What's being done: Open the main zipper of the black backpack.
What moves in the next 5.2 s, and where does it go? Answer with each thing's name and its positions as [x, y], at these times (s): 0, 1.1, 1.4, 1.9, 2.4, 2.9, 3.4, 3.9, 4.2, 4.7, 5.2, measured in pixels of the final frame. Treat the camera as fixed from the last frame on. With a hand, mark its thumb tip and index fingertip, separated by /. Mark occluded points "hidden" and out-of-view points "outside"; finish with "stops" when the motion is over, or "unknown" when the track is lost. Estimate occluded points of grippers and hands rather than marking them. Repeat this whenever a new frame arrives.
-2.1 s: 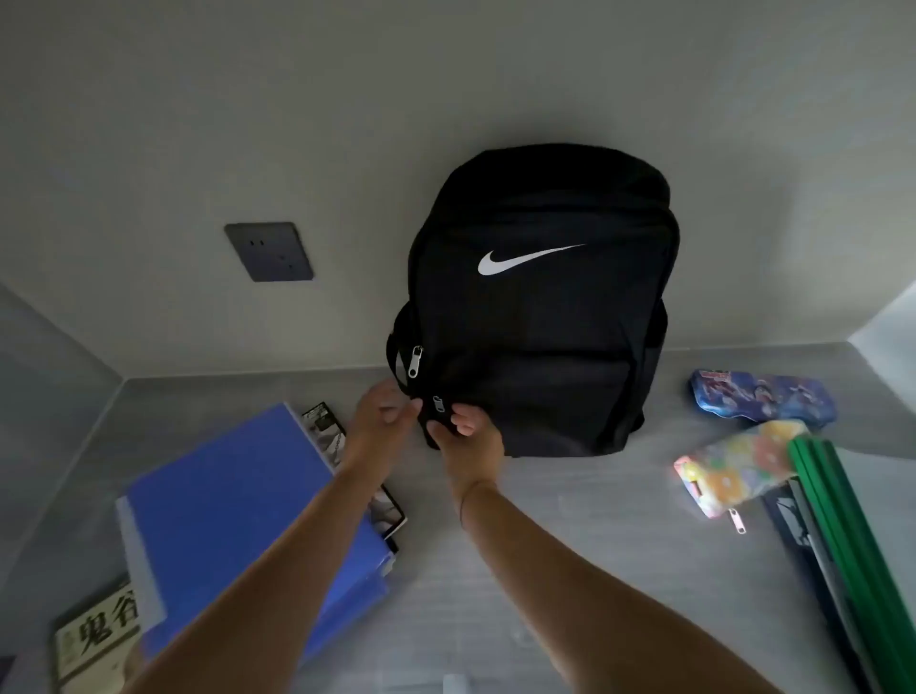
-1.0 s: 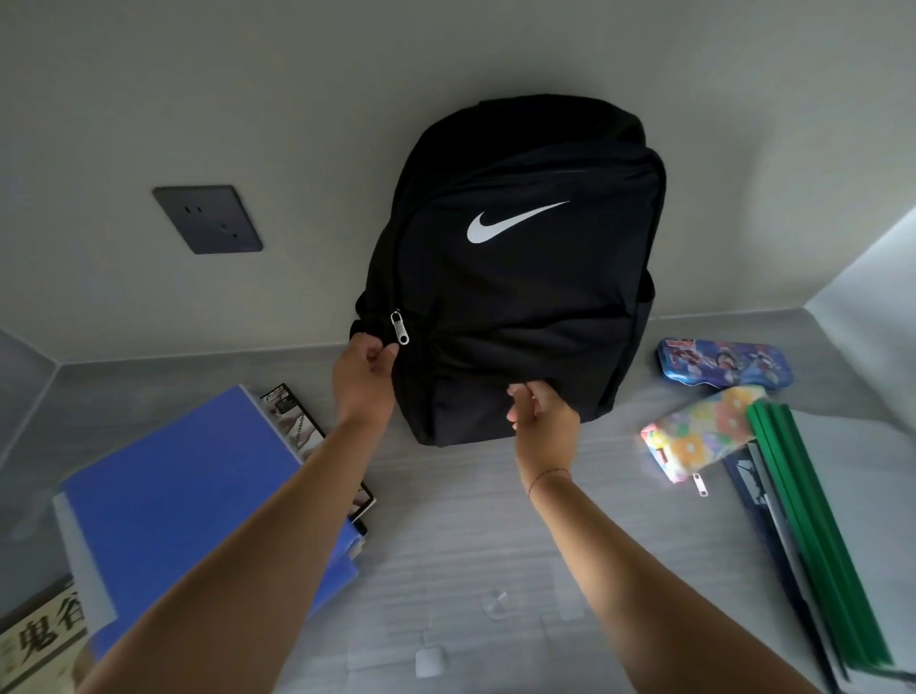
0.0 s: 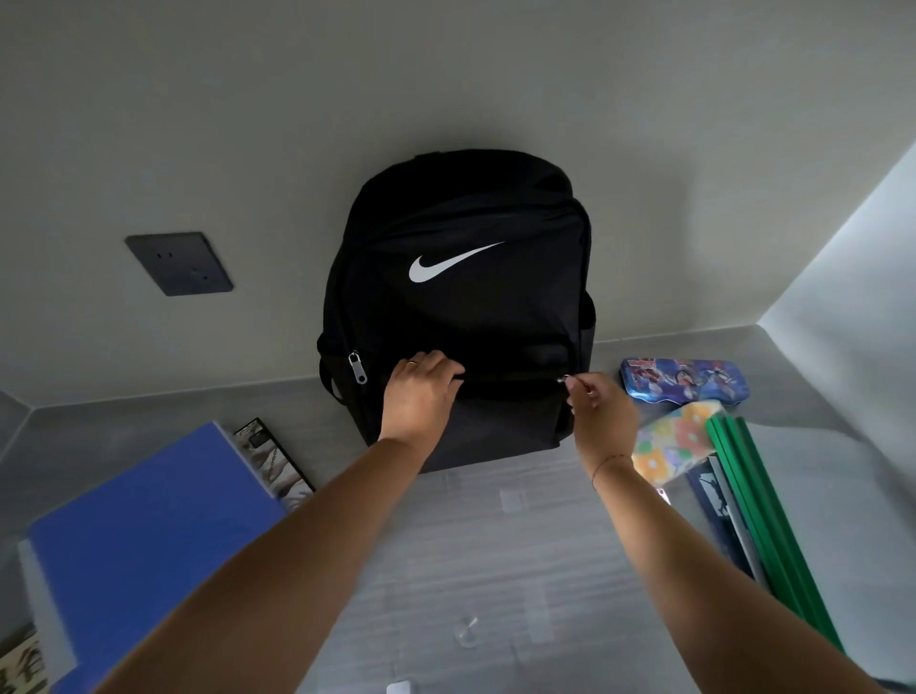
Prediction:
black Nike backpack: [461, 312] [466, 310] [468, 319] [481, 309] [476, 239] [446, 328] [471, 340] [477, 330] [481, 330] [485, 330] [503, 337]
left hand: [454, 387]/[456, 377] [352, 378]/[359, 381] [344, 380]/[350, 392] [369, 358]/[368, 351] [389, 285]/[384, 280] [332, 287]/[334, 287] [496, 225]/[481, 197] [476, 188]/[470, 187] [472, 172]/[466, 171] [467, 159]/[459, 159] [613, 225]/[603, 226]
right hand: [576, 376]/[568, 380] [364, 384]/[366, 360] [356, 379]/[355, 385] [376, 331]/[378, 337] [393, 274]/[399, 279] [510, 192]/[517, 203] [554, 199]/[562, 207] [610, 241]/[608, 250] [624, 263]/[623, 278] [623, 273]/[629, 297] [629, 282]/[617, 292]

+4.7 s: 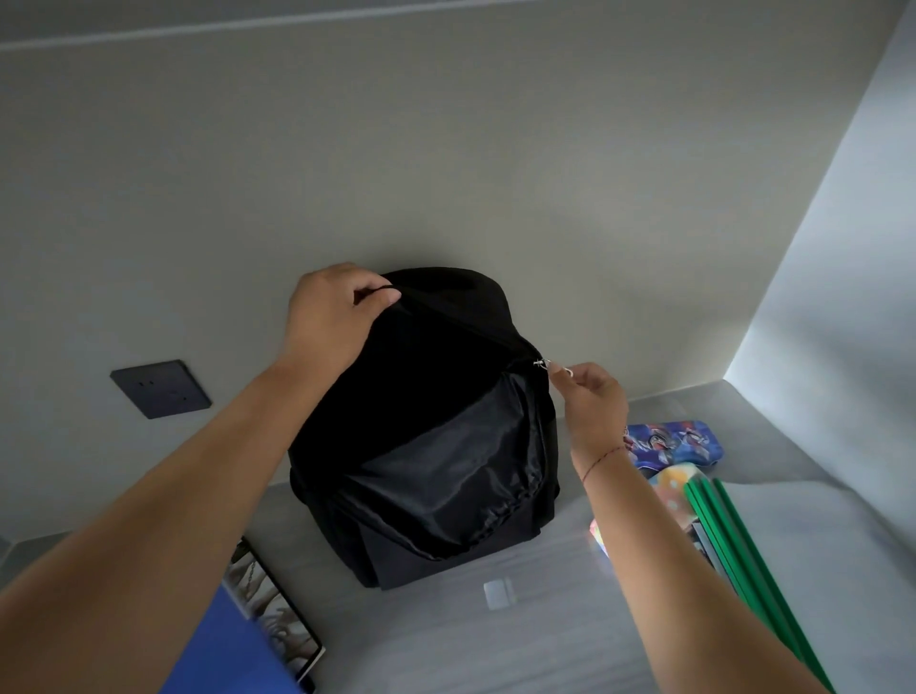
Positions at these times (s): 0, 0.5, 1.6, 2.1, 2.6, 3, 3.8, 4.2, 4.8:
black Nike backpack: [429, 429] [449, 433] [448, 452] [451, 442] [481, 459] [466, 447] [450, 448] [443, 442] [437, 439]
left hand: [393, 287]/[389, 286] [530, 324]/[526, 324] [505, 364]/[494, 372] [524, 355]/[508, 344] [532, 362]/[538, 362] [519, 334]/[511, 339] [494, 340]/[505, 343] [493, 353]/[488, 335] [402, 309]/[408, 297]
right hand: [553, 361]/[559, 383] [559, 369]/[550, 378] [550, 370]/[541, 384] [546, 346]/[539, 358] [573, 368]/[552, 374] [538, 393]/[542, 405] [554, 388]/[555, 381] [566, 442]/[566, 437] [545, 493]/[548, 494]

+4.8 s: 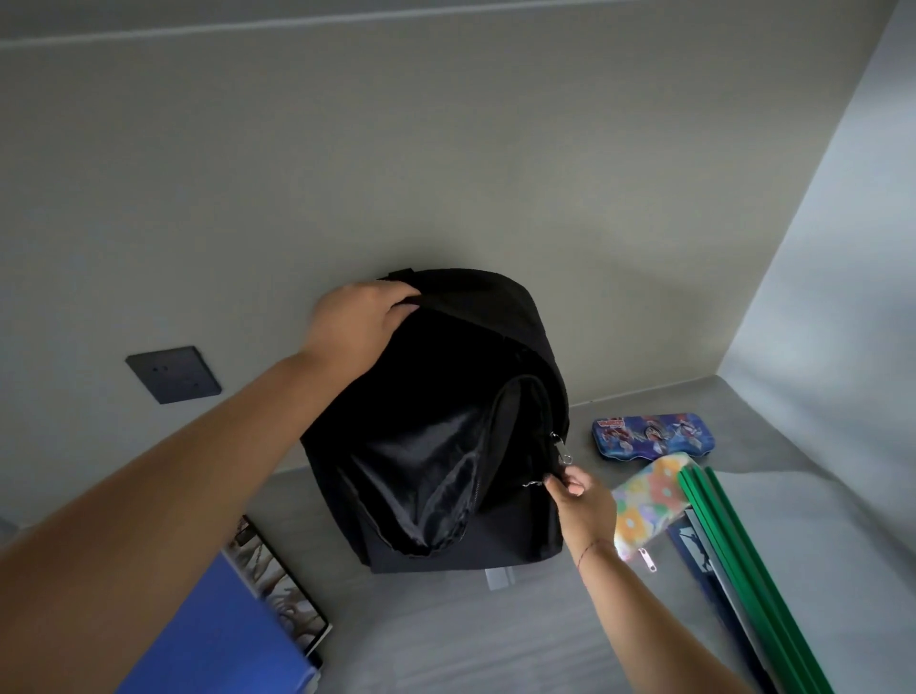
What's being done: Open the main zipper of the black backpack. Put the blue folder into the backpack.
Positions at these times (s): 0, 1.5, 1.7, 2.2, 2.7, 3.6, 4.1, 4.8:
black Nike backpack: [444, 422] [385, 629] [389, 632] [440, 636] [433, 643] [439, 627] [461, 631] [467, 598]
left hand: [414, 295]/[419, 285] [201, 591]/[207, 624] [192, 601]/[194, 630] [310, 511]/[317, 504] outside [360, 544]/[353, 569] [357, 546]/[353, 563] [348, 529]/[356, 543]
right hand: [545, 476]/[548, 477] [420, 539]/[426, 547] [532, 553]/[539, 579] [612, 651]/[616, 678] [527, 478]/[535, 484] [552, 510]/[560, 542] [546, 512]/[557, 534] [548, 496]/[562, 497]

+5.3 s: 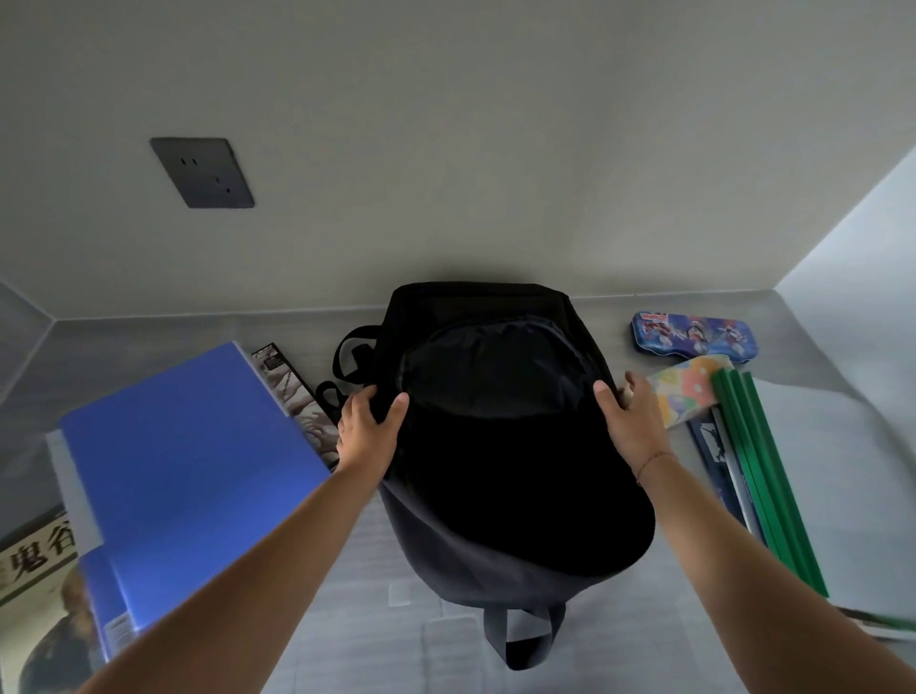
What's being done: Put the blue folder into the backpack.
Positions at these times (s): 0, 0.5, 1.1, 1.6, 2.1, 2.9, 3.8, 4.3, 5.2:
black Nike backpack: [504, 444] [498, 447] [509, 451] [453, 436] stops
blue folder: [186, 479] [186, 479] [186, 479] [186, 479] [163, 491] [150, 452] [136, 464] [177, 468] [598, 580]
left hand: [403, 391]/[373, 384] [376, 393]/[357, 387] [415, 389]/[391, 379] [335, 400]/[325, 401] [122, 531]/[70, 539] [118, 513]/[105, 498] [119, 541]/[97, 512] [134, 489]/[142, 474] [457, 448]/[472, 382]
right hand: [597, 379]/[626, 372] [558, 389]/[561, 371] [586, 404]/[587, 386] [459, 420]/[459, 395] [266, 462]/[277, 434] [247, 444]/[250, 435] [258, 461]/[242, 412] [270, 416]/[284, 393] [685, 596]/[677, 559]

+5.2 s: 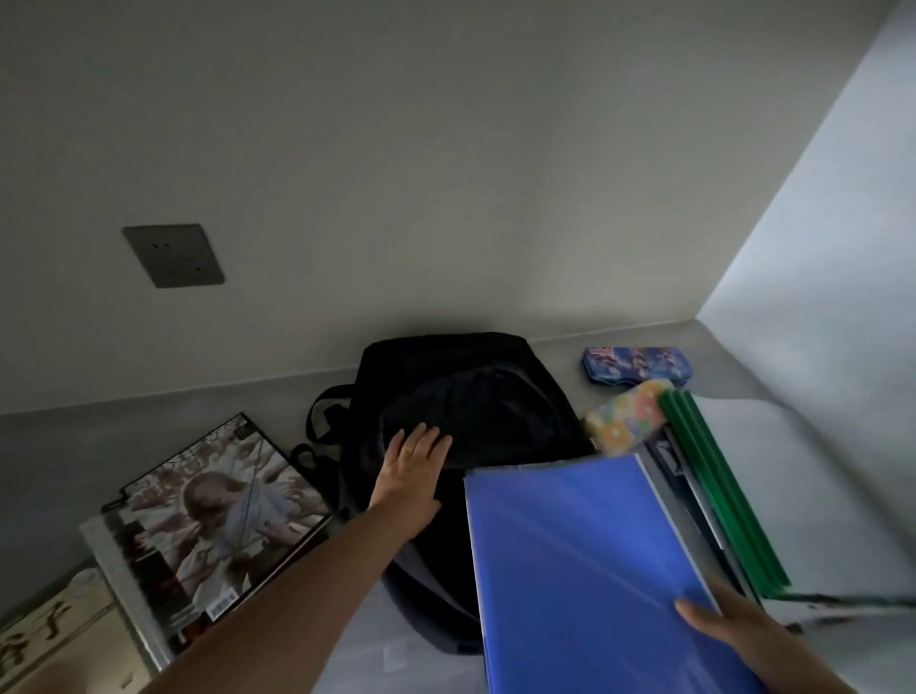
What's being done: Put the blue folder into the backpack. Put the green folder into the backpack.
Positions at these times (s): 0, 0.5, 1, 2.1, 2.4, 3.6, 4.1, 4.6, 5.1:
black Nike backpack: [458, 436] [459, 457] [459, 443] [464, 438] [463, 437] [412, 432] stops
blue folder: [587, 594] [558, 599] [541, 597] [479, 507] [476, 507] [491, 501] stops
translucent folders with green spines: [766, 494] [766, 494] [766, 494] [766, 494] [766, 494] [766, 494] [784, 496] [829, 470] [846, 415]
left hand: [437, 491]/[445, 424] [445, 481]/[451, 436] [453, 450]/[438, 452] [454, 442]/[449, 447] [454, 441]/[448, 448] [743, 472]/[687, 460] [747, 482]/[694, 474] [785, 474]/[764, 440] [774, 443]/[734, 414]
right hand: [667, 597]/[654, 565] [631, 609]/[612, 578] [583, 564]/[605, 585] [542, 487]/[552, 506] [547, 508]/[558, 516] [824, 483]/[853, 478] [835, 505]/[838, 493] [869, 492]/[870, 484] [894, 457]/[875, 444]

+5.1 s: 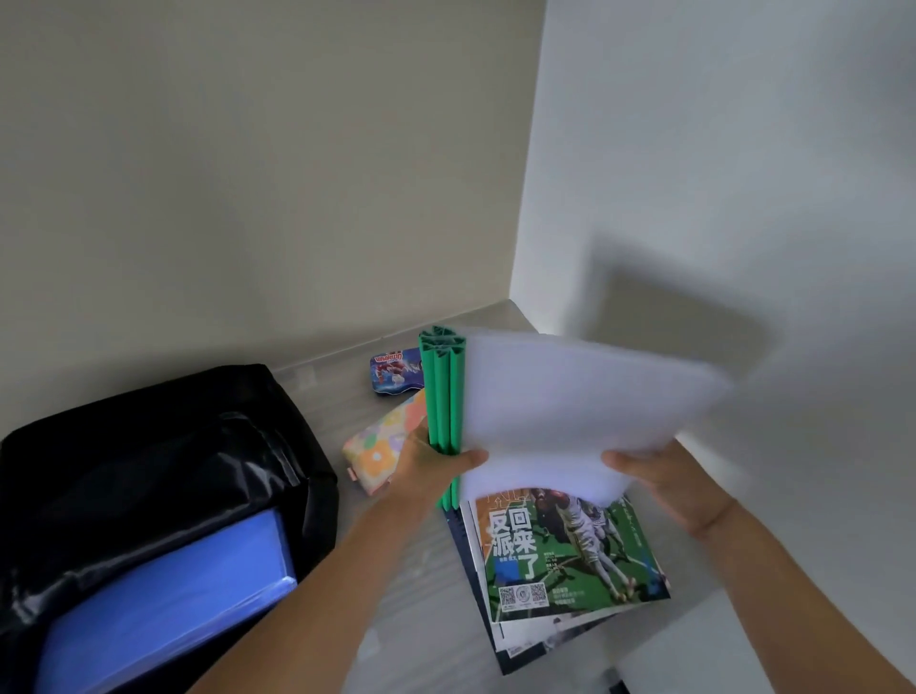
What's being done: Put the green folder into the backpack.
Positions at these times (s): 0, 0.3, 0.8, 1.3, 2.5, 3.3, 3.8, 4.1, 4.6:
black Nike backpack: [165, 494] [165, 494] [165, 494] [165, 494] [224, 491] [214, 476] [218, 477] [223, 474] [219, 485]
translucent folders with green spines: [558, 412] [559, 406] [545, 415] [361, 536] outside outside outside outside [138, 693]
left hand: [490, 457]/[465, 425] [492, 442]/[465, 414] [482, 437]/[451, 419] [237, 480]/[265, 507] [144, 560]/[150, 516] [133, 511]/[138, 508] [136, 518]/[141, 515] [136, 515]/[141, 515] [135, 524]/[141, 523]
right hand: [598, 453]/[593, 438] [598, 442]/[598, 434] [584, 441]/[582, 451] [408, 526]/[418, 518] outside/[262, 680] [230, 688]/[216, 676] [274, 620]/[262, 649] [266, 582]/[254, 604] [224, 652]/[223, 674]

